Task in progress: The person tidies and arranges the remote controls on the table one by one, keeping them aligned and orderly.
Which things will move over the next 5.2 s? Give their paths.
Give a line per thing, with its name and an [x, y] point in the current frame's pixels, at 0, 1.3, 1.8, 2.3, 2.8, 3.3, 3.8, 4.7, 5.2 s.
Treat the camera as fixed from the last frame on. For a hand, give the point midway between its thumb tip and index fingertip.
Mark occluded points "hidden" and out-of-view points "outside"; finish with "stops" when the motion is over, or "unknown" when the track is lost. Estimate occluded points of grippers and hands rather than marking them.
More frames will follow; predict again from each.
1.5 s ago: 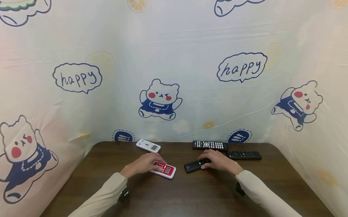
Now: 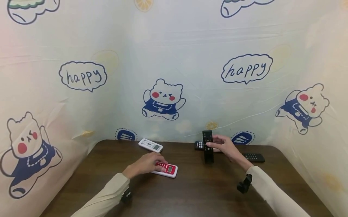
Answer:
slim black remote control: [208, 146] [203, 172] [198, 176] [198, 175] [198, 178] stops
right hand: [204, 143] [199, 164] [195, 168] [194, 168] [195, 170] [196, 171] [200, 167] [225, 154] [229, 152]

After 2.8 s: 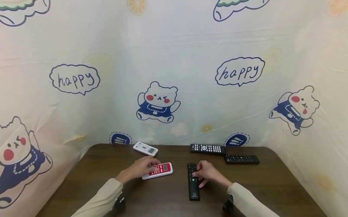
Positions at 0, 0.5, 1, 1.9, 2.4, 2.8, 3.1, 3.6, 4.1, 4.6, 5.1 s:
black remote control with small dark buttons: [242, 159] [242, 159] [242, 159] [242, 159] [241, 160] [241, 160] [241, 160] [244, 166] [243, 168] [238, 166] [230, 165]
right hand: [190, 173] [191, 173] [196, 170] [221, 156] [224, 154] [227, 154] [229, 158] [232, 160] [232, 158] [229, 156] [224, 155]

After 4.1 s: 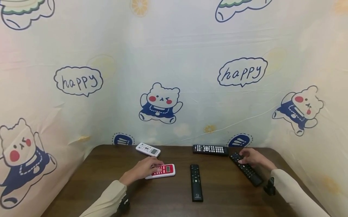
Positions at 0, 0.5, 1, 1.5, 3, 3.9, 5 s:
black remote control with small dark buttons: [246, 169] [241, 167] [233, 166] [225, 171] [210, 178] stops
right hand: [235, 159] [232, 157] [227, 156] [219, 159] [207, 167] [205, 170] [206, 171]

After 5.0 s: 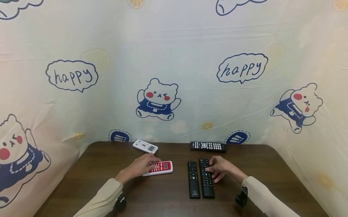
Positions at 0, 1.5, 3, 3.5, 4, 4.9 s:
right hand: [203, 168] [209, 152] [206, 142] [203, 144] [201, 147] [201, 149]

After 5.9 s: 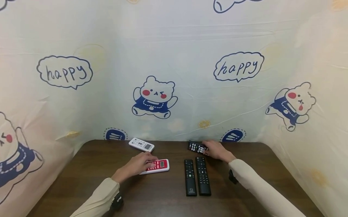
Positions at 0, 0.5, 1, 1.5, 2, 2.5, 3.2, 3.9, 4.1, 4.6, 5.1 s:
black remote control with white buttons: [204, 149] [204, 150] [205, 150] [208, 149] [210, 145] [212, 146] [215, 153] [217, 163] [216, 166] [217, 171] [217, 173]
right hand: [198, 149] [198, 149] [198, 147] [200, 144] [205, 140] [209, 141] [212, 147] [214, 157] [213, 160] [213, 166] [213, 168]

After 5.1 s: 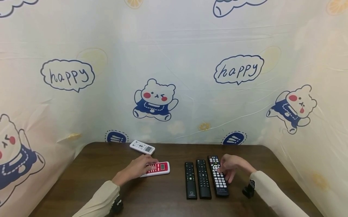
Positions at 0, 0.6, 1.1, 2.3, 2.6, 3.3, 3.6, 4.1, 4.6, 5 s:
red and white remote control: [154, 169] [154, 169] [154, 169] [153, 173] [152, 176] [153, 176] [157, 170] [165, 169] [172, 173] [174, 173]
left hand: [151, 166] [151, 166] [152, 166] [149, 168] [150, 170] [151, 164] [152, 159] [158, 158] [164, 162] [166, 163]

